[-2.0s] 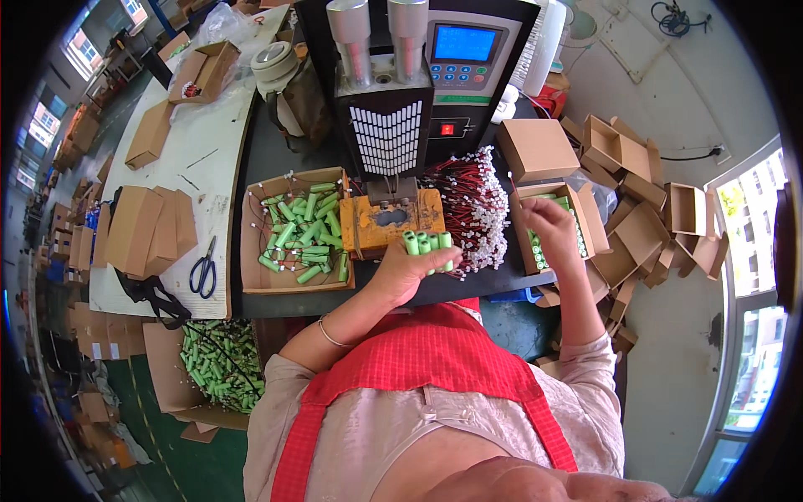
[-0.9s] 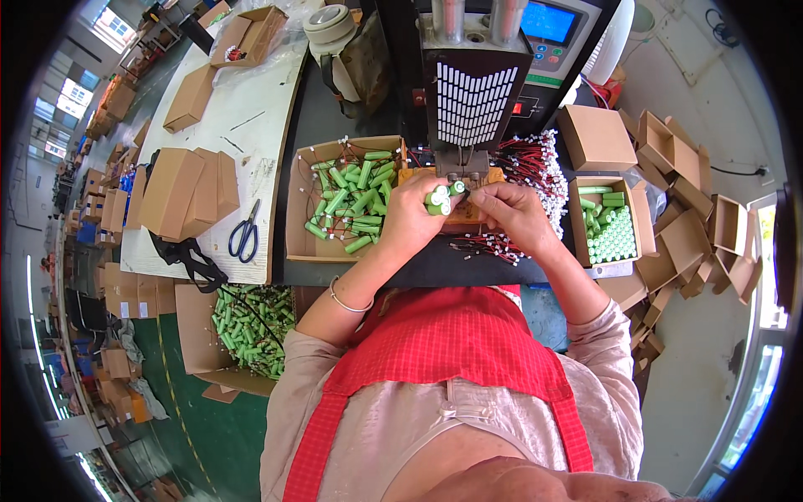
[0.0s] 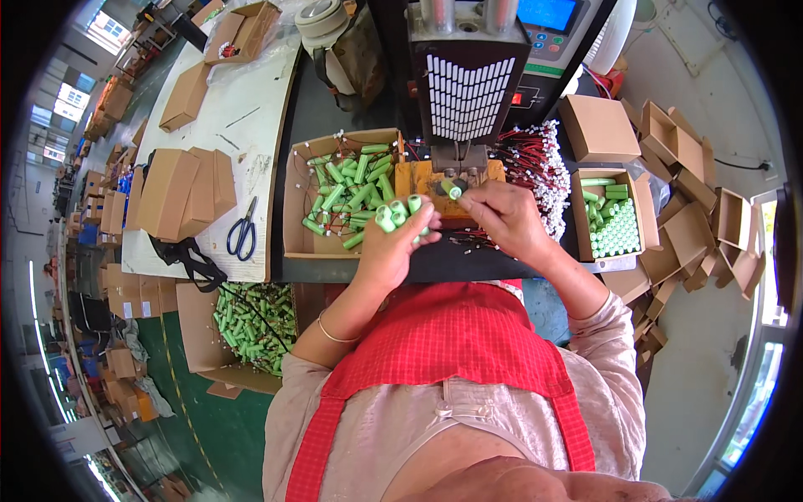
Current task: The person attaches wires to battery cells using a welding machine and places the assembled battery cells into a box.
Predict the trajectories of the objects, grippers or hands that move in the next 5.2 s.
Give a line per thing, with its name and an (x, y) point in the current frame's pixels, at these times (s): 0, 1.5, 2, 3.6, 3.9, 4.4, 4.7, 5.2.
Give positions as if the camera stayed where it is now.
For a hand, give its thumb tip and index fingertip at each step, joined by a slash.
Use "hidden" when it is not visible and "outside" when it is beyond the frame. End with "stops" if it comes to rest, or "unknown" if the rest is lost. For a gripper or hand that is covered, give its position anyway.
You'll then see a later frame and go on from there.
bunch of green battery cells: (398, 215) (436, 191) (326, 187) (444, 189) (442, 189) (409, 193) (437, 193) (425, 192)
red and black wire with white connector: hidden hidden (561, 181) (468, 189) (467, 186) (469, 204) (472, 188) (462, 183)
left hand: (424, 207)/(426, 202) (449, 197)/(445, 182) (350, 186)/(342, 174) (458, 193)/(451, 175) (456, 192)/(450, 177) (440, 208)/(440, 189) (453, 195)/(447, 179) (443, 189)/(434, 177)
right hand: (468, 204)/(468, 199) (486, 199)/(477, 179) (572, 187)/(569, 180) (478, 192)/(477, 195) (476, 189)/(474, 188) (481, 207)/(477, 210) (478, 186)/(472, 193) (474, 182)/(467, 189)

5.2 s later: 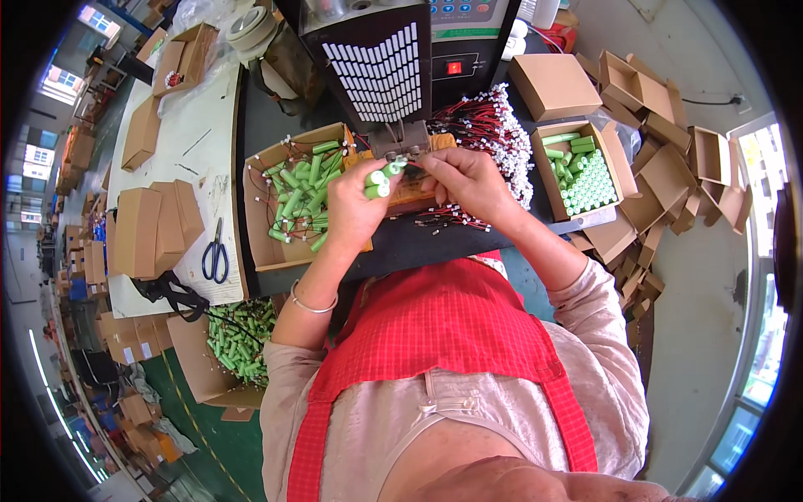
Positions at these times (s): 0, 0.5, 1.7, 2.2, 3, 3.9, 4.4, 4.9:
bunch of green battery cells: (380, 182) (293, 212) (406, 194) (396, 177) (387, 181) (389, 180) (288, 199) (337, 198)
red and black wire with white connector: hidden (501, 135) (452, 204) (436, 182) (433, 173) (417, 170) hidden hidden
red and black wire with white connector: hidden hidden hidden hidden hidden hidden (495, 141) (507, 162)
left hand: (398, 175)/(386, 164) (311, 205)/(301, 190) (436, 198)/(433, 183) (410, 172)/(398, 158) (406, 180)/(392, 168) (406, 175)/(397, 162) (307, 194)/(303, 183) (345, 193)/(354, 182)
right hand: (427, 162)/(421, 170) (504, 135)/(509, 134) (469, 208)/(462, 206) (443, 178)/(441, 187) (444, 178)/(441, 191) (422, 164)/(415, 172) (502, 140)/(507, 136) (520, 142)/(516, 151)

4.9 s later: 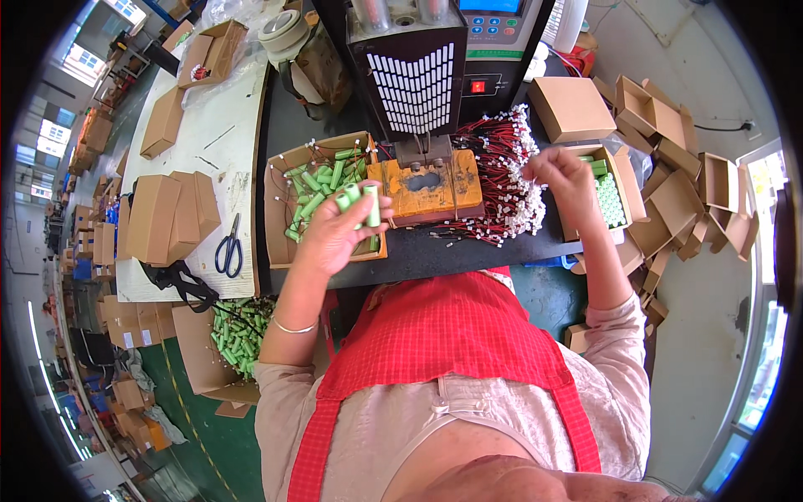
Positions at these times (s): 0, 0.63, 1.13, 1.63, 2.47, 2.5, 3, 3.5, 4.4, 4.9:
bunch of green battery cells: (359, 201) (417, 205) (415, 182) (412, 186) (408, 185) (410, 185) (399, 182) (309, 200) (424, 178) (416, 179)
red and black wire with white connector: (523, 179) (453, 218) (446, 180) (445, 185) (440, 175) (441, 175) (440, 176) hidden hidden hidden
red and black wire with white connector: hidden hidden hidden hidden hidden hidden hidden (524, 150) (468, 197) (464, 189)
left hand: (367, 197)/(376, 187) (442, 209)/(440, 195) (434, 183)/(425, 170) (427, 181)/(420, 169) (422, 185)/(419, 172) (421, 184)/(419, 171) (416, 185)/(409, 175) (324, 200)/(319, 182) (434, 185)/(427, 175) (429, 185)/(418, 174)
right hand: (537, 161)/(532, 170) (463, 213)/(458, 222) (452, 181)/(455, 192) (456, 187)/(453, 189) (448, 183)/(447, 184) (448, 180)/(447, 184) (457, 174)/(450, 179) (529, 150)/(533, 151) (492, 210)/(496, 212) (488, 208)/(491, 207)

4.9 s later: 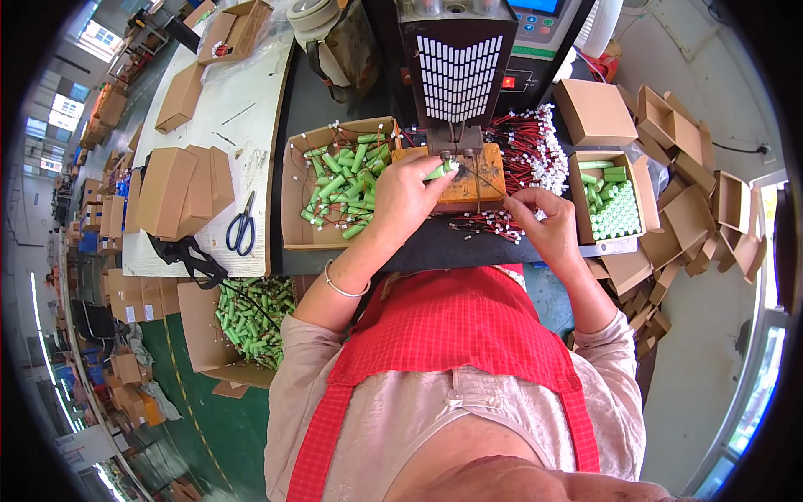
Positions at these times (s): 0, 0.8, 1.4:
bunch of green battery cells: (440, 169) (419, 264) (409, 304)
red and black wire with white connector: (488, 183) (505, 207) (506, 239)
left hand: (454, 176)/(443, 164) (438, 272)/(436, 263) (416, 313)/(422, 306)
right hand: (510, 205)/(513, 204) (515, 211)/(514, 213) (515, 240)/(515, 241)

